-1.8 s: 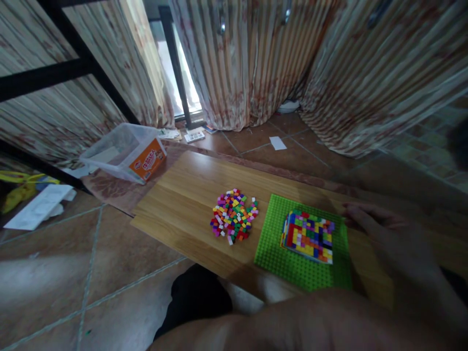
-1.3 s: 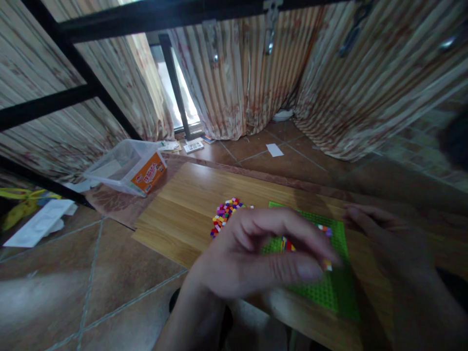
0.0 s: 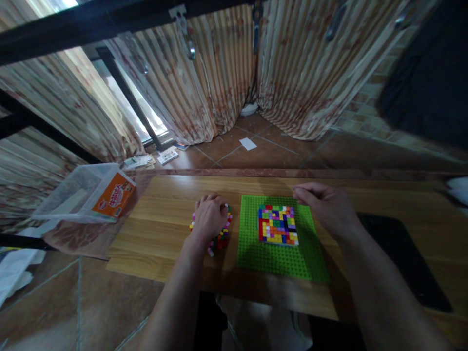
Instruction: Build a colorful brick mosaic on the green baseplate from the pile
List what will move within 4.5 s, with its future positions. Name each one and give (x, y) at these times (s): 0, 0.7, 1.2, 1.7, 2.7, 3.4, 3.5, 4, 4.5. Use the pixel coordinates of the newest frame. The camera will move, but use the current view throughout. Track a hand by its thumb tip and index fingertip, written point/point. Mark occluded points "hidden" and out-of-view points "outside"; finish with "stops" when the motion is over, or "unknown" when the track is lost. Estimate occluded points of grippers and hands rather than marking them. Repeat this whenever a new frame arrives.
left hand: (223, 208)/(227, 206) (229, 211)/(234, 210) (233, 213)/(237, 212) (235, 208)/(238, 212) (283, 212)/(288, 212) (285, 211)/(287, 212) stops
right hand: (294, 189)/(292, 193) (294, 189)/(291, 193) (294, 190)/(290, 192) (298, 189)/(293, 192) (298, 190)/(292, 194) (292, 203)/(285, 205) (291, 205)/(285, 206) (289, 208)/(284, 204) (289, 210)/(283, 207)

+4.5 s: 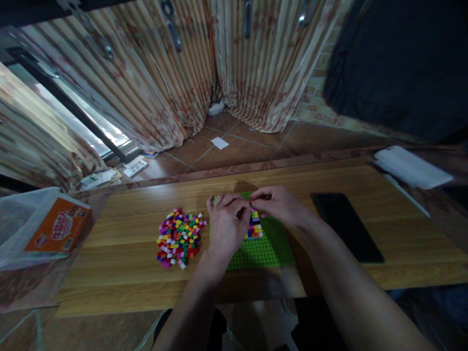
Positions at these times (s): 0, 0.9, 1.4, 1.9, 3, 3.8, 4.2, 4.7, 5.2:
small white brick: hidden (201, 216) (208, 207) (226, 209) hidden hidden hidden hidden hidden
left hand: (248, 207)/(251, 211) (200, 218)/(200, 219) (207, 211)/(211, 212) (227, 212)/(230, 210) (245, 210)/(250, 198) (244, 209)/(249, 196) (244, 209)/(250, 196) (242, 211)/(248, 198) (203, 225)/(204, 222)
right hand: (252, 206)/(247, 203) (256, 188)/(254, 192) (250, 189)/(248, 190) (230, 206)/(224, 208) (254, 186)/(253, 187) (249, 204)/(245, 200) (250, 204)/(244, 201) (250, 205)/(243, 202) (253, 191)/(252, 191)

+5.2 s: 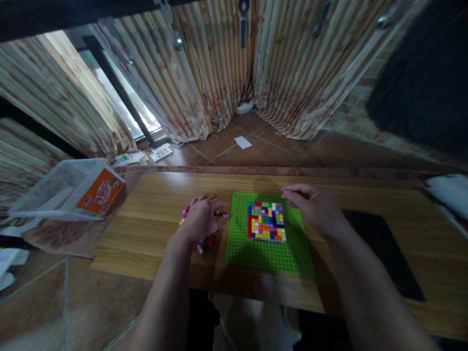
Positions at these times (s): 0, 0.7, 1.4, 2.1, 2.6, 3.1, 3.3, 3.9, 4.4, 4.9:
small pink brick: (226, 216) (236, 202) (248, 204) (247, 204) (241, 205) (240, 201) (242, 202) (263, 206) (269, 207) (268, 207)
left hand: (225, 216)/(226, 214) (238, 205)/(238, 205) (250, 205)/(249, 196) (247, 203)/(243, 194) (244, 201)/(239, 196) (247, 203)/(243, 197) (248, 203)/(247, 199) (263, 207)/(271, 206) stops
right hand: (283, 193)/(280, 193) (269, 195)/(264, 194) (252, 206)/(244, 203) (278, 193)/(277, 194) (270, 208)/(270, 210) (270, 208)/(270, 204) (269, 208)/(269, 205) (274, 201)/(272, 199) (271, 204)/(269, 202) (268, 205)/(264, 204)

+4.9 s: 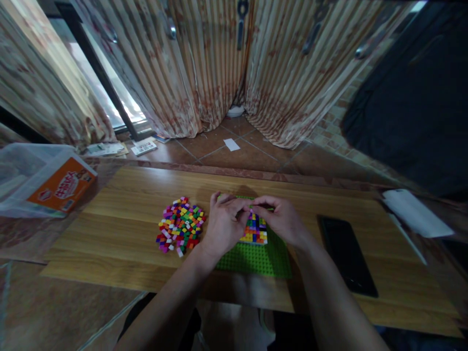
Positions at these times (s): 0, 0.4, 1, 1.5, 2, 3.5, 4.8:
small lime green brick: hidden hidden hidden hidden (217, 199) (237, 198) (231, 203)
left hand: (247, 212)/(256, 207) (247, 212)/(255, 208) (188, 200)/(194, 195) (193, 212)/(202, 211) (218, 201)/(217, 196) (238, 204)/(239, 198) (230, 205)/(231, 205)
right hand: (252, 208)/(248, 207) (252, 209)/(248, 208) (262, 196)/(262, 199) (258, 198)/(255, 201) (253, 199)/(250, 198) (244, 200)/(240, 201) (251, 205)/(248, 205)

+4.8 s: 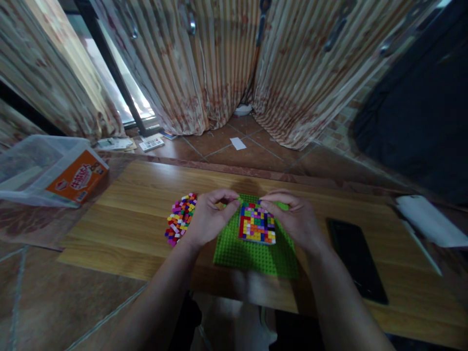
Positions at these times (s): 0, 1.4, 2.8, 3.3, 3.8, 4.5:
left hand: (240, 202)/(240, 203) (246, 207)/(244, 204) (247, 205)/(248, 202) (250, 206)/(253, 206) (248, 203)/(251, 205) (206, 213)/(209, 213)
right hand: (261, 203)/(258, 203) (258, 205)/(258, 201) (254, 208)/(252, 208) (251, 207)/(250, 203) (254, 203)/(251, 203) (266, 192)/(264, 198)

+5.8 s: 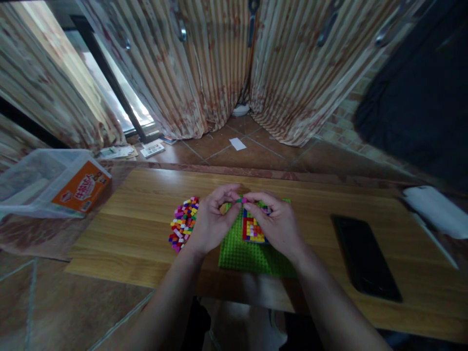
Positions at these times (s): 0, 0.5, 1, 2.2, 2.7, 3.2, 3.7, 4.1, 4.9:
left hand: (241, 205)/(241, 188) (243, 204)/(242, 193) (230, 204)/(237, 195) (236, 206)/(245, 208) (238, 206)/(243, 208) (241, 210)/(250, 209) (240, 211)/(246, 201) (240, 211)/(242, 192) (234, 210)/(239, 195)
right hand: (246, 204)/(240, 199) (249, 201)/(241, 200) (262, 197)/(256, 195) (250, 209)/(247, 210) (250, 209)/(247, 210) (254, 203)/(249, 204) (248, 203)/(245, 206) (244, 204)/(245, 208) (245, 206)/(246, 208)

